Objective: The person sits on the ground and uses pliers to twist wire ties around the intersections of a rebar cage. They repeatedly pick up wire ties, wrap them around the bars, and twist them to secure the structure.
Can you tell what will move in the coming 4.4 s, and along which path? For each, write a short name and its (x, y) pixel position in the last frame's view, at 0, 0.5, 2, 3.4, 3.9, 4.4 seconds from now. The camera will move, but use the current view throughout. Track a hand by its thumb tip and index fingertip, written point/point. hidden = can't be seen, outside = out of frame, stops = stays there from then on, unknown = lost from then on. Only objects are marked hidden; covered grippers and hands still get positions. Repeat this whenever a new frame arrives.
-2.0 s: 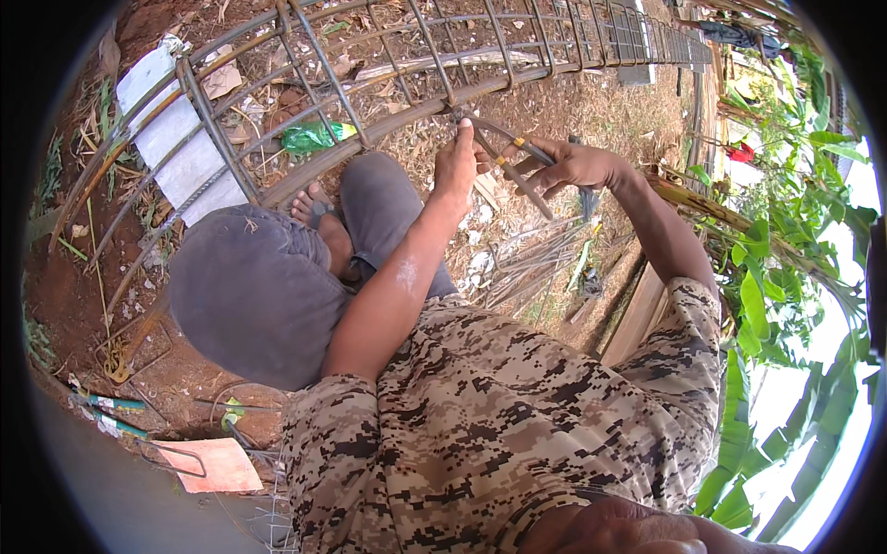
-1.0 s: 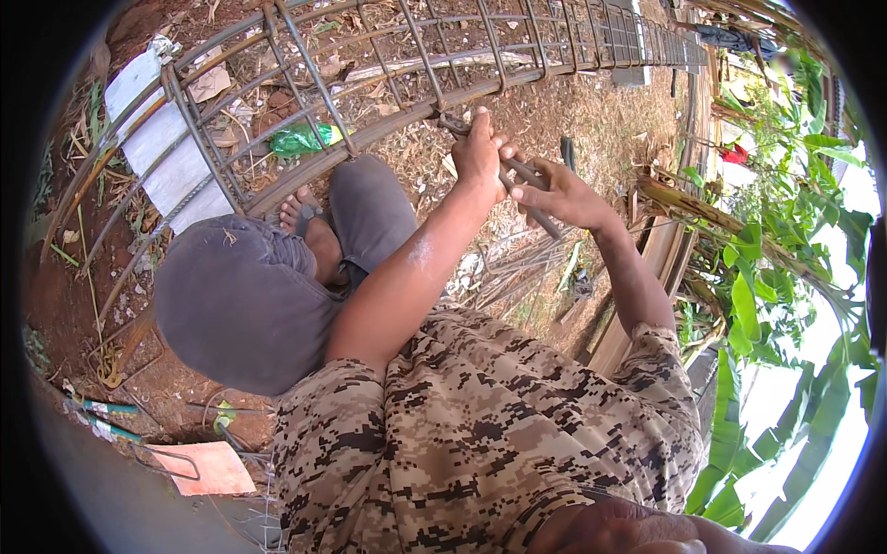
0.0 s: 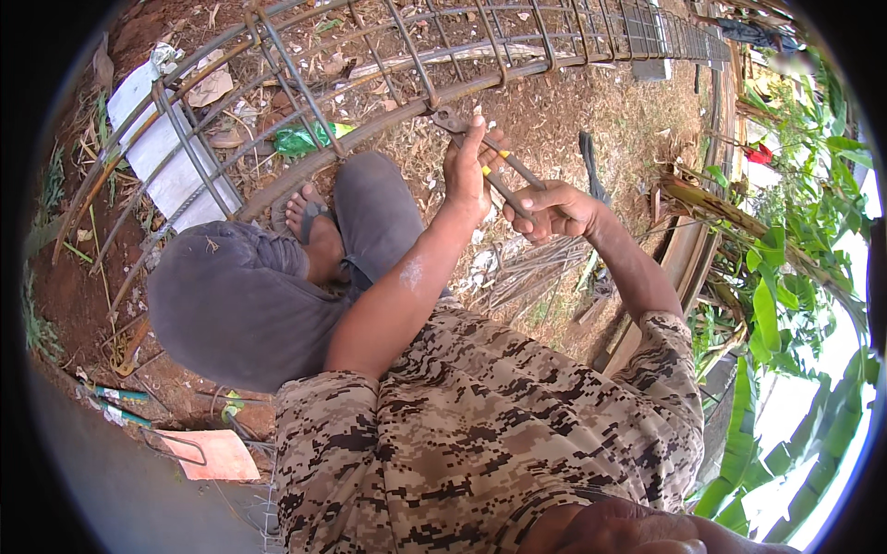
metal pliers with yellow bands: (493, 162) (511, 149) (528, 139) (528, 132) (530, 138) (547, 186)
left hand: (483, 116)/(489, 131) (490, 99)/(497, 117) (491, 98)/(504, 112) (495, 89)/(511, 111) (517, 100)/(523, 114) (506, 157)/(512, 171)
right hand: (522, 200)/(512, 215) (531, 162)/(532, 200) (558, 174)/(556, 144) (547, 166)/(565, 135) (540, 189)/(558, 193) (555, 217)/(525, 239)

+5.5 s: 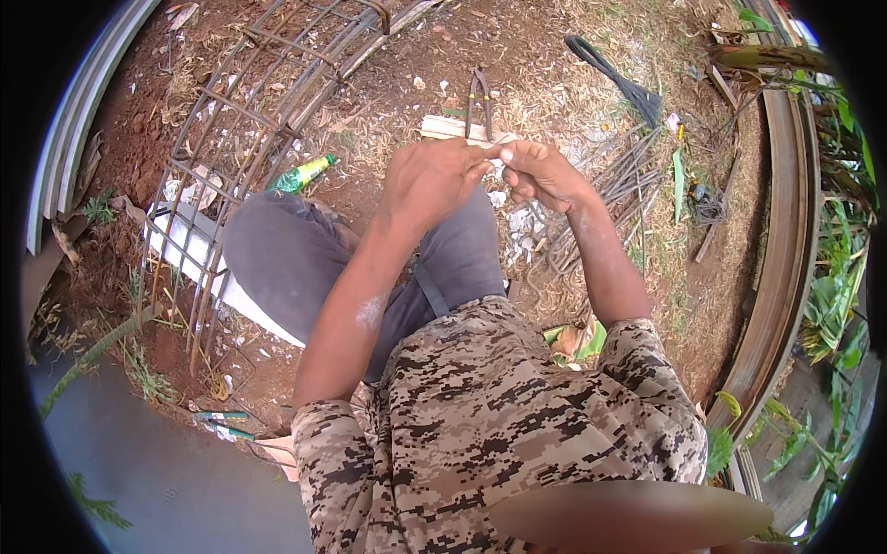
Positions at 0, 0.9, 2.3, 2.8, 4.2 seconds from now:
thin wire tie: (496, 157) (477, 165) (522, 142) (499, 124) (508, 117)
left hand: (477, 167)/(469, 161) (473, 168)/(470, 197) (502, 139)/(485, 142) (496, 124)/(478, 141) (511, 89)/(470, 98)
right hand: (505, 151)/(492, 158) (495, 159)/(489, 155) (545, 142)/(530, 141) (509, 160)/(514, 125) (516, 140)/(505, 134)

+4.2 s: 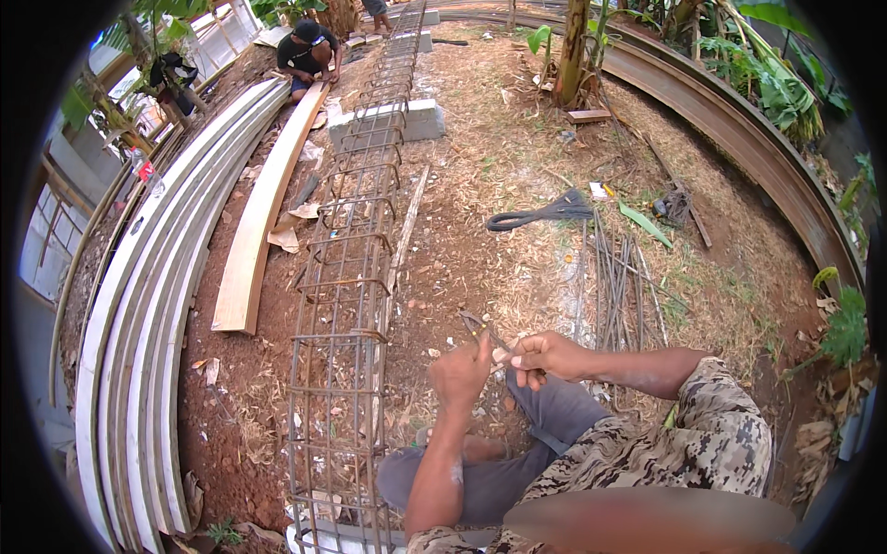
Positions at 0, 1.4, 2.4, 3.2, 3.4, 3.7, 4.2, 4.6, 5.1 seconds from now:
thin wire tie: (500, 355) (502, 351) (504, 338) (482, 349) (496, 364) (485, 344) (480, 331) (432, 372) (390, 392)
left hand: (487, 338)/(471, 361) (490, 341)/(486, 360) (483, 328)/(481, 347) (460, 332)/(456, 351) (481, 342)/(471, 360) (462, 328)/(458, 346) (466, 329)/(482, 357) (432, 388)/(426, 398) (389, 398)/(380, 406)
right hand: (517, 364)/(508, 365) (517, 364)/(523, 365) (515, 342)/(516, 348) (502, 373)/(505, 365) (512, 388)/(516, 374) (502, 349)/(504, 362) (490, 331)/(477, 317) (422, 350)/(420, 350) (387, 386)/(382, 383)

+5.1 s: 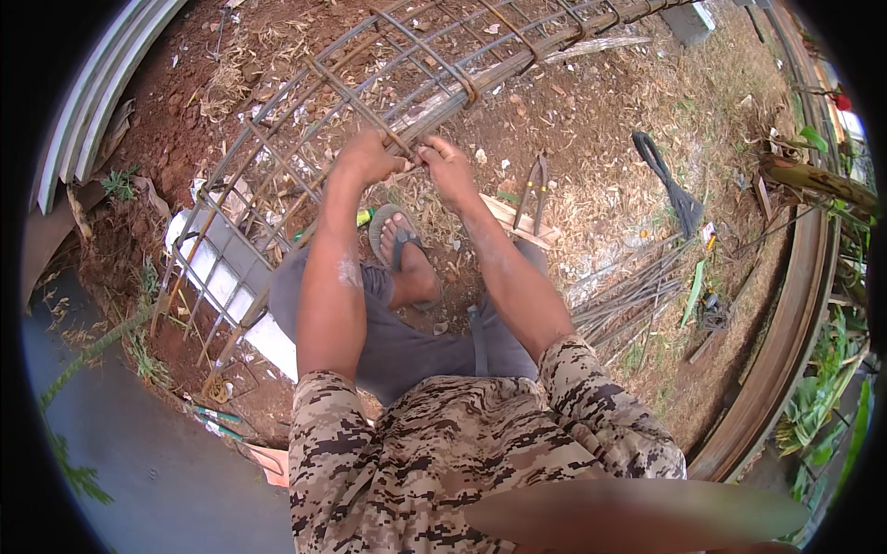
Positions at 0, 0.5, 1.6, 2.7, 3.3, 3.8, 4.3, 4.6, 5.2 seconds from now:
thin wire tie: (412, 157) (400, 142) (415, 161) (412, 151) (399, 144) (394, 140) (414, 155) (402, 149) (403, 151)
left hand: (407, 164)/(387, 159) (390, 138)/(386, 127) (406, 158)/(407, 141) (407, 156)/(402, 157) (384, 136)/(377, 149) (402, 146)/(392, 151) (410, 159)/(404, 155) (384, 140)/(379, 127) (387, 133)/(380, 130)
right hand: (417, 148)/(413, 139) (407, 147)/(400, 143) (416, 157)/(406, 163) (412, 146)/(412, 142) (412, 145)/(411, 141) (391, 119)/(392, 113) (417, 135)/(412, 151) (415, 142)/(412, 149) (422, 151)/(422, 158)

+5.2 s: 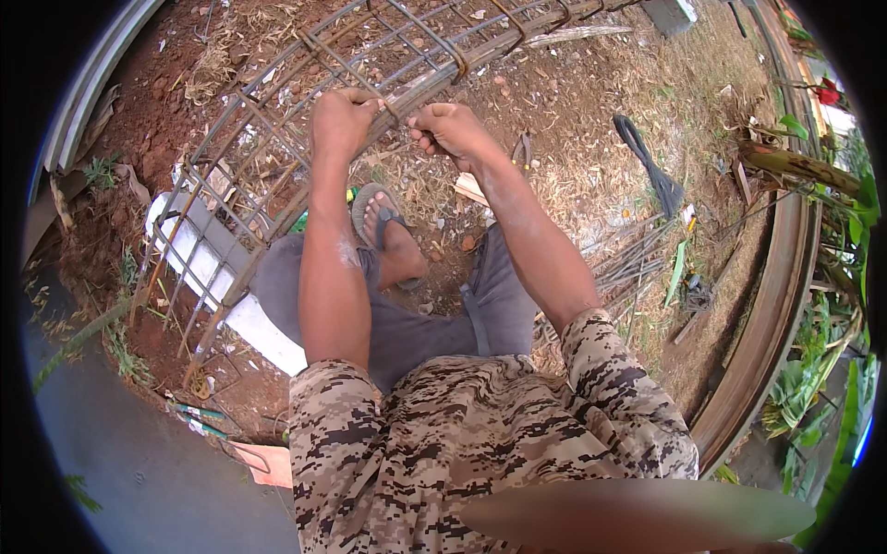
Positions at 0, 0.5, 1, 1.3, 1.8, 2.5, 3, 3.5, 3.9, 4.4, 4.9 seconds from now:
metal pliers with yellow bands: (521, 155) (521, 155) (521, 155) (521, 155) (521, 155) (521, 158) (532, 154) (448, 160) (445, 154) (450, 149) (459, 137)
thin wire tie: (396, 116) (397, 118) (399, 105) (395, 116) (417, 113) (396, 117) stops
left hand: (377, 104)/(370, 102) (387, 116)/(396, 87) (387, 112)/(389, 103) (381, 111)/(384, 105) (400, 110)/(409, 92) (383, 105)/(385, 121) (361, 96)/(361, 108) (450, 119)/(456, 153) (442, 105)/(456, 140) (447, 106)/(460, 130) (455, 107)/(461, 121)
right hand: (411, 122)/(411, 129) (400, 124)/(392, 137) (417, 85)/(415, 100) (402, 113)/(408, 123) (392, 124)/(395, 132) (482, 167)/(501, 171) (526, 177)/(522, 176) (478, 187)/(458, 168) (480, 172)/(456, 162) (484, 169)/(461, 161) (492, 186)/(502, 136)

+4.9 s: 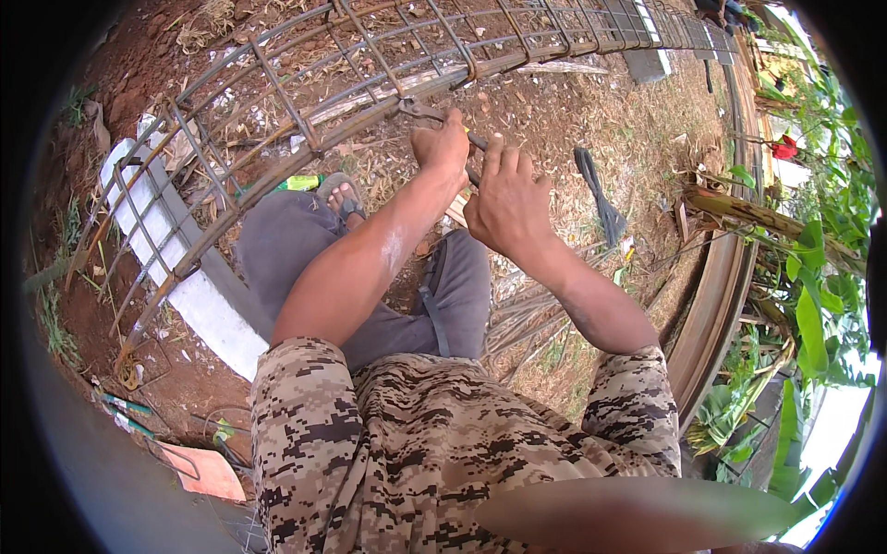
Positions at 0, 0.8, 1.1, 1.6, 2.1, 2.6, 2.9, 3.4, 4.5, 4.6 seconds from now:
metal pliers with yellow bands: (460, 136) (431, 151) (433, 158) (445, 158) (440, 152) (450, 153) (466, 153) (459, 153) (441, 159) (447, 160)
thin wire tie: (402, 101) (394, 113) (379, 120) (399, 105) (402, 108) stops
left hand: (453, 109)/(454, 123) (436, 135)/(444, 153) (426, 139)/(437, 158) (430, 122)/(440, 141) (437, 118)/(447, 140) (457, 127)/(454, 140) (465, 116)/(462, 135) (461, 124)/(451, 136) (443, 121)/(452, 146) (445, 120)/(453, 146)
right hand: (481, 187)/(500, 144) (450, 200)/(445, 171) (443, 206)/(438, 178) (465, 209)/(437, 208) (465, 204)/(471, 176) (468, 188)/(478, 190) (487, 162)/(480, 172) (473, 172)/(466, 192) (454, 213)/(461, 198) (455, 210)/(460, 204)

